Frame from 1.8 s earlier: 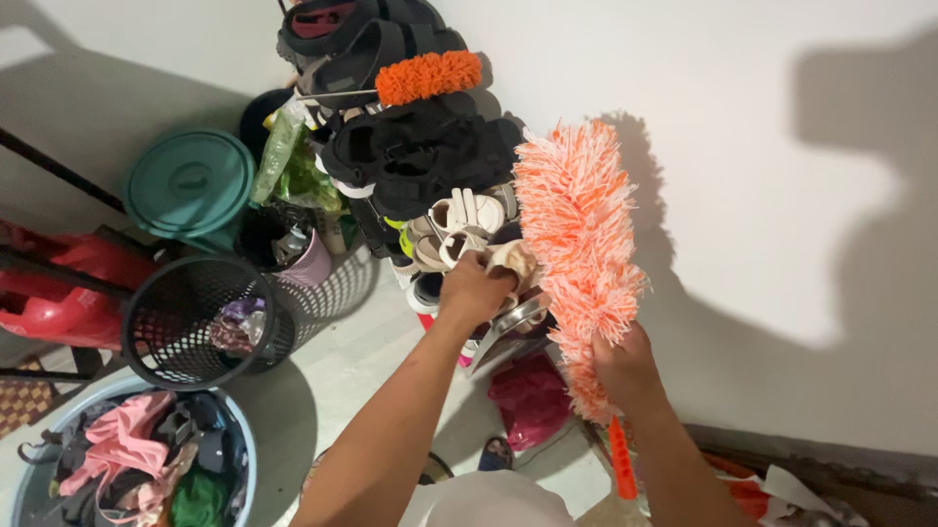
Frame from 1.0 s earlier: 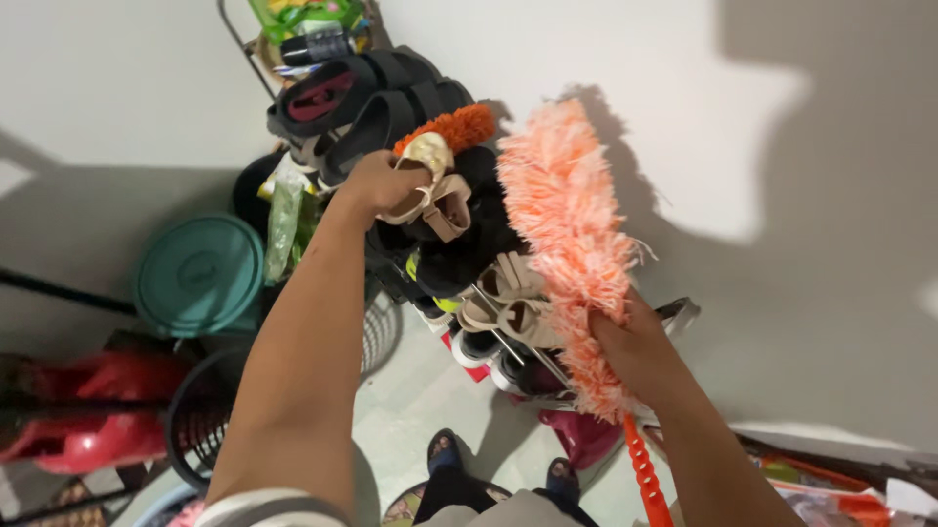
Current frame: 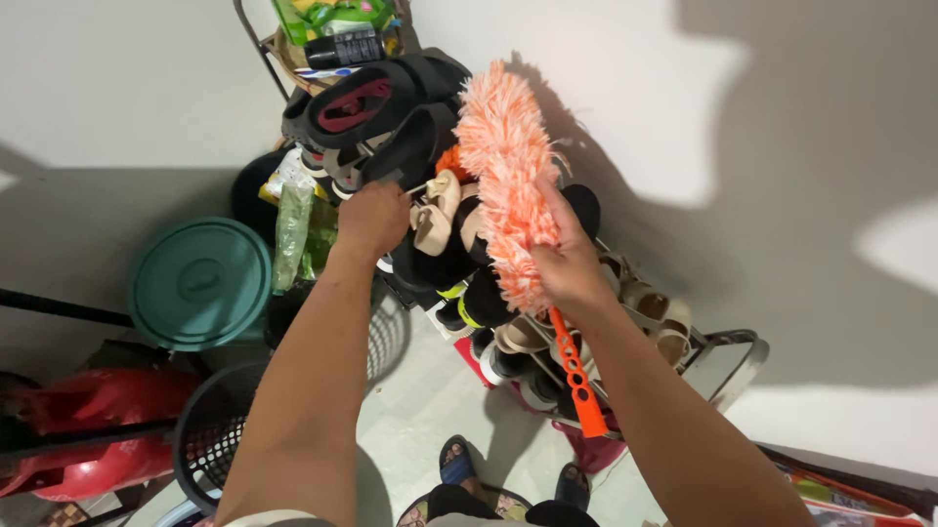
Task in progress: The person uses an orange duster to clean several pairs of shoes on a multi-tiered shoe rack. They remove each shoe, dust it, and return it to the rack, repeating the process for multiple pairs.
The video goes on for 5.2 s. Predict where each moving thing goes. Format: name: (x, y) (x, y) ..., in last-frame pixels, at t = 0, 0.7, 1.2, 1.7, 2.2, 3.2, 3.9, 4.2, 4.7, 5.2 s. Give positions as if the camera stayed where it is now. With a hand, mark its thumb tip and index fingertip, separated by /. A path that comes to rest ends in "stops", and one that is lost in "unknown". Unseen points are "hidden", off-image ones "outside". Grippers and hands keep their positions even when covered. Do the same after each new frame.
peach and white fluffy duster: (514, 198) (318, 189) (174, 302) (179, 309) (190, 289) (205, 366) stops
orange chenille duster: (450, 164) (408, 114) (226, 183) (231, 264) (269, 281) (703, 349) (639, 358) (580, 424) (500, 388) (474, 471)
white velcro sneaker: (584, 352) (584, 352) (584, 352) hidden hidden (610, 378) (598, 381) (591, 479) (470, 437) (428, 370)
left hand: (406, 197)/(396, 201) (388, 306)/(388, 290) (326, 407)/(342, 395) (230, 380)/(227, 368) (241, 348)/(219, 337) (609, 400)/(579, 359) (633, 415)/(621, 384) (559, 433)/(545, 392) (491, 495)/(467, 430) (391, 477)/(447, 424)
right hand: (533, 253)/(537, 184) (397, 241)/(386, 240) (273, 282)/(270, 281) (275, 319)/(272, 322) (304, 338)/(307, 328) (761, 508)/(745, 457) (720, 474)/(718, 458) outside/(674, 505) outside/(557, 515) outside

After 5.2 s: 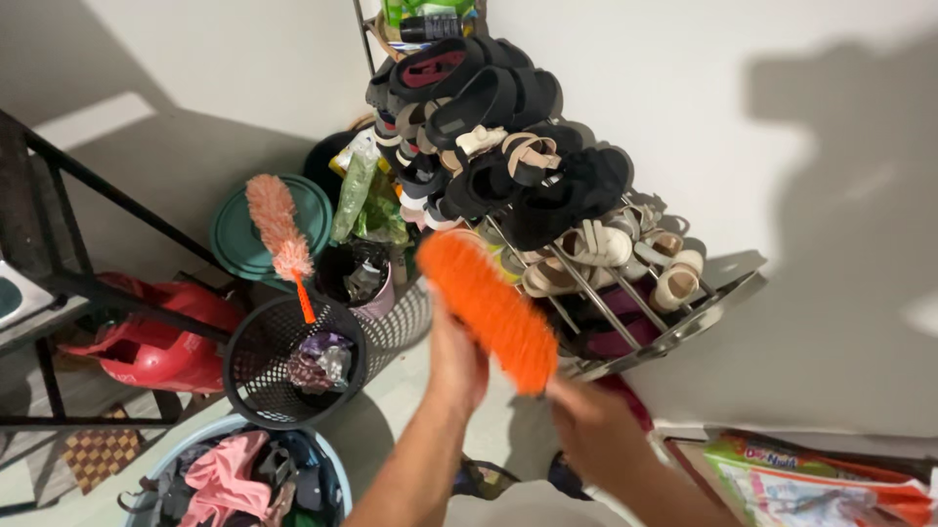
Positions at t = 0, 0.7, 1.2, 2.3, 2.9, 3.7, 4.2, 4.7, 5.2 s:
orange chenille duster: (490, 313) (559, 315) (562, 263) (536, 306) (550, 264) (514, 329) (550, 275) (584, 247) (564, 292)
white velcro sneaker: (466, 242) (485, 247) (563, 288) hidden (534, 322) (529, 376) (559, 345) (586, 304) (592, 330)
left hand: (431, 295)/(475, 279) (468, 263)/(486, 249) (558, 294)/(547, 265) (544, 322)/(543, 305) (529, 307)/(518, 291) (503, 304)/(520, 293) (531, 298)/(533, 282) (550, 269)/(566, 253) (559, 283)/(567, 275)
right hand: (560, 396)/(552, 383) (619, 389)/(621, 392) (614, 367)/(615, 371) (614, 360)/(611, 343) (587, 342)/(573, 325) (582, 362)/(582, 343) (592, 346)/(585, 327) (595, 324)/(586, 311) (610, 360)/(601, 331)

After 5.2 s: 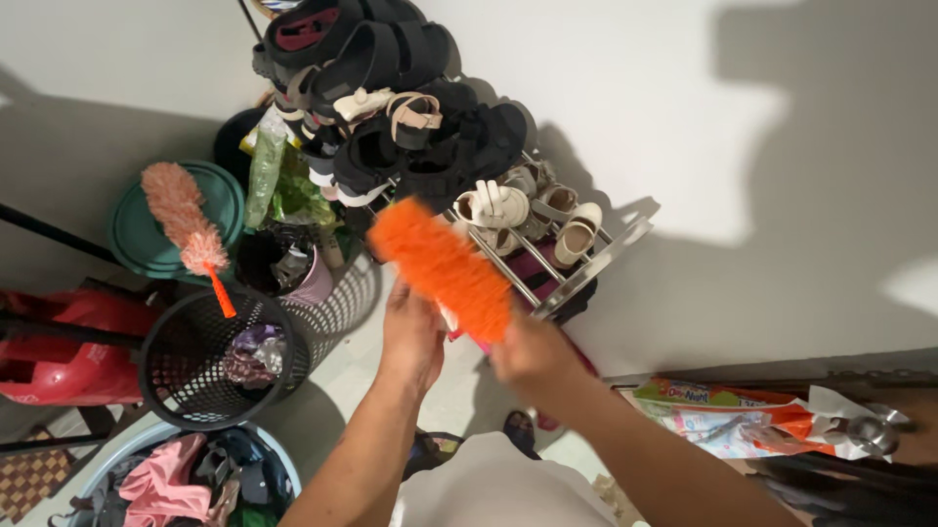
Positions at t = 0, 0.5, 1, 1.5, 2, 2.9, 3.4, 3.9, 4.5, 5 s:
orange chenille duster: (443, 272) (673, 170) (571, 156) (551, 172) (569, 163) (554, 188) (596, 154) (590, 152) (617, 137) (623, 162)
white velcro sneaker: (447, 316) (526, 261) (597, 199) (600, 202) (603, 210) (598, 229) stops
cream Mary Jane shoe: (577, 234) (577, 234) hidden hidden hidden (554, 228) (527, 226) (447, 143) (426, 157) (426, 157)
left hand: (428, 266)/(440, 255) (526, 273)/(497, 248) (587, 244)/(557, 201) (596, 247)/(566, 209) (564, 261)/(537, 253) (536, 230)/(525, 223) (497, 243)/(489, 237) (428, 150)/(396, 154) (512, 232)/(513, 184) (556, 206)/(539, 185)
right hand: (496, 338)/(485, 309) (650, 249)/(648, 241) (580, 221)/(600, 180) (591, 230)/(583, 190) (607, 212)/(599, 188) (586, 225)/(590, 204) (613, 202)/(614, 175) (602, 208)/(607, 184) (617, 211)/(622, 189) (620, 225)/(624, 204)

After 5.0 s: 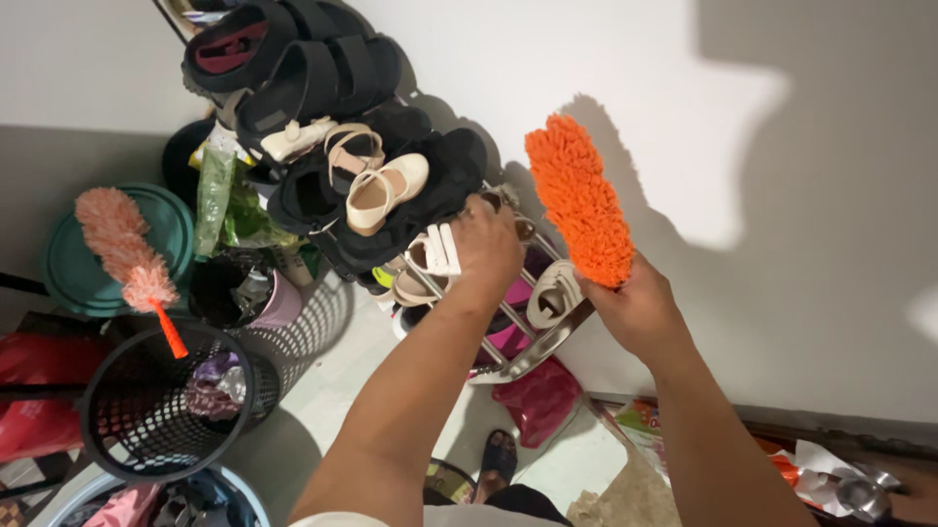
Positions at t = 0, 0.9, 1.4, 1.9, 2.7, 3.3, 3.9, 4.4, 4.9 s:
orange chenille duster: (580, 203) (539, 161) (416, 146) (445, 169) (486, 291) (450, 295) (375, 379) (365, 331) (358, 347)
white velcro sneaker: (437, 250) (437, 250) (437, 250) (437, 250) (414, 287) (427, 383) (293, 434) (247, 363) (242, 413)
pair of gray strappy sandals: (510, 217) (426, 93) (315, 122) (287, 120) stops
left hand: (518, 237)/(500, 214) (433, 135)/(423, 126) (310, 148)/(302, 135) (354, 201)/(327, 158) (457, 272)/(450, 236) (428, 339)/(421, 317) (265, 339)/(340, 314) (265, 336)/(307, 306) (206, 348)/(275, 307)
right hand: (578, 273)/(584, 247) (542, 233)/(554, 205) (435, 211)/(456, 178) (466, 234)/(491, 191) (543, 344)/(540, 300) (506, 366)/(497, 339) (430, 433)/(425, 413) (419, 423)/(418, 396) (421, 431)/(417, 405)

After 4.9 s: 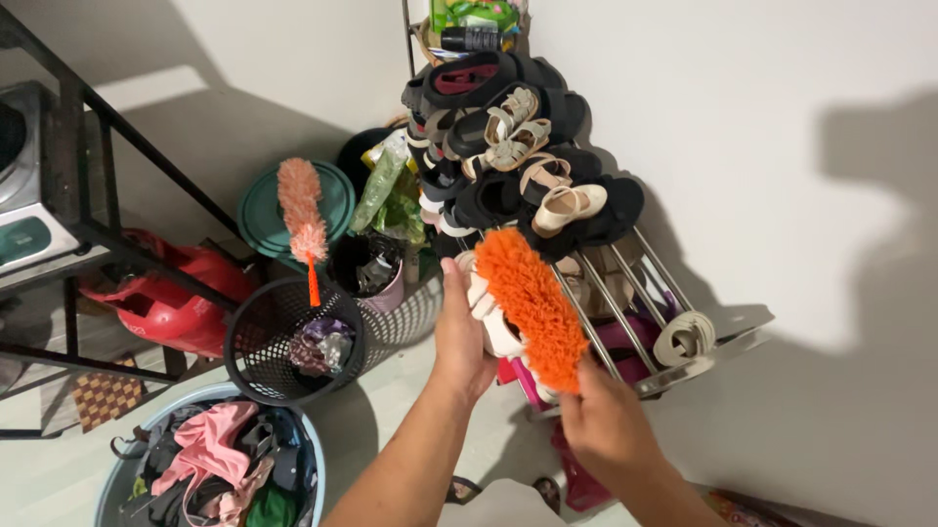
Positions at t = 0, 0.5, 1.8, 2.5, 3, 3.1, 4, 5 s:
orange chenille duster: (532, 310) (518, 330) (521, 306) (453, 324) (457, 341) (495, 285) (743, 322) (746, 309)
white velcro sneaker: (488, 312) (493, 343) (457, 323) (418, 304) (414, 298) (458, 340) (609, 294) (654, 297)
left hand: (441, 266)/(489, 256) (463, 289)/(491, 272) (436, 278)/(472, 282) (399, 260)/(425, 261) (395, 256)/(419, 264) (443, 283)/(466, 288) (617, 271)/(609, 265) (649, 317)/(638, 287)
right hand: (570, 393)/(567, 373) (559, 397)/(556, 369) (531, 367)/(535, 348) (459, 392)/(464, 371) (467, 404)/(486, 371) (485, 377)/(487, 360) (718, 379)/(711, 366) (739, 382)/(740, 354)

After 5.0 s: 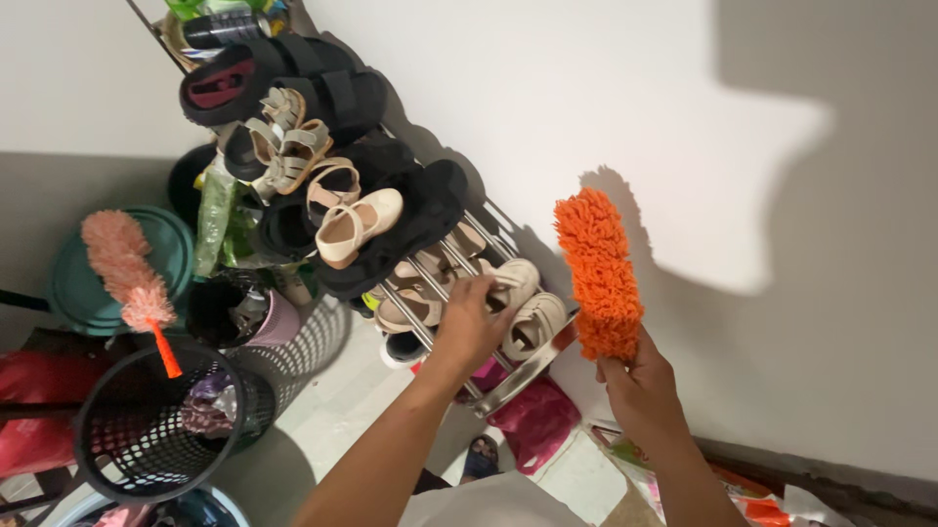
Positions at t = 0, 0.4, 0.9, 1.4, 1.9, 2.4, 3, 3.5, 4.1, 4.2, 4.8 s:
orange chenille duster: (599, 277) (607, 286) (543, 267) (497, 280) (359, 276) (267, 335) (273, 367) (303, 390) (259, 383) (267, 338) (299, 351)
cream Mary Jane shoe: (359, 225) (359, 225) (389, 216) (387, 242) (337, 299) (247, 324) (182, 320) (216, 308) (194, 310) (197, 306) (217, 281)
left hand: (511, 309)/(494, 279) (415, 262)/(389, 240) (368, 226)/(348, 227) (363, 267)/(359, 260) (325, 307)/(340, 286) (262, 334)/(266, 307) (155, 338)/(213, 316) (171, 343)/(236, 318) (198, 366)/(225, 336) (198, 369)/(223, 333) (201, 340)/(236, 302)
right hand: (605, 358)/(605, 325) (605, 365)/(606, 343) (540, 349)/(538, 332) (496, 363)/(493, 341) (387, 363)/(387, 346) (302, 394)/(303, 368) (305, 434)/(312, 407) (345, 438)/(340, 441) (309, 432)/(318, 409) (313, 399)/(320, 382) (327, 417)/(336, 395)

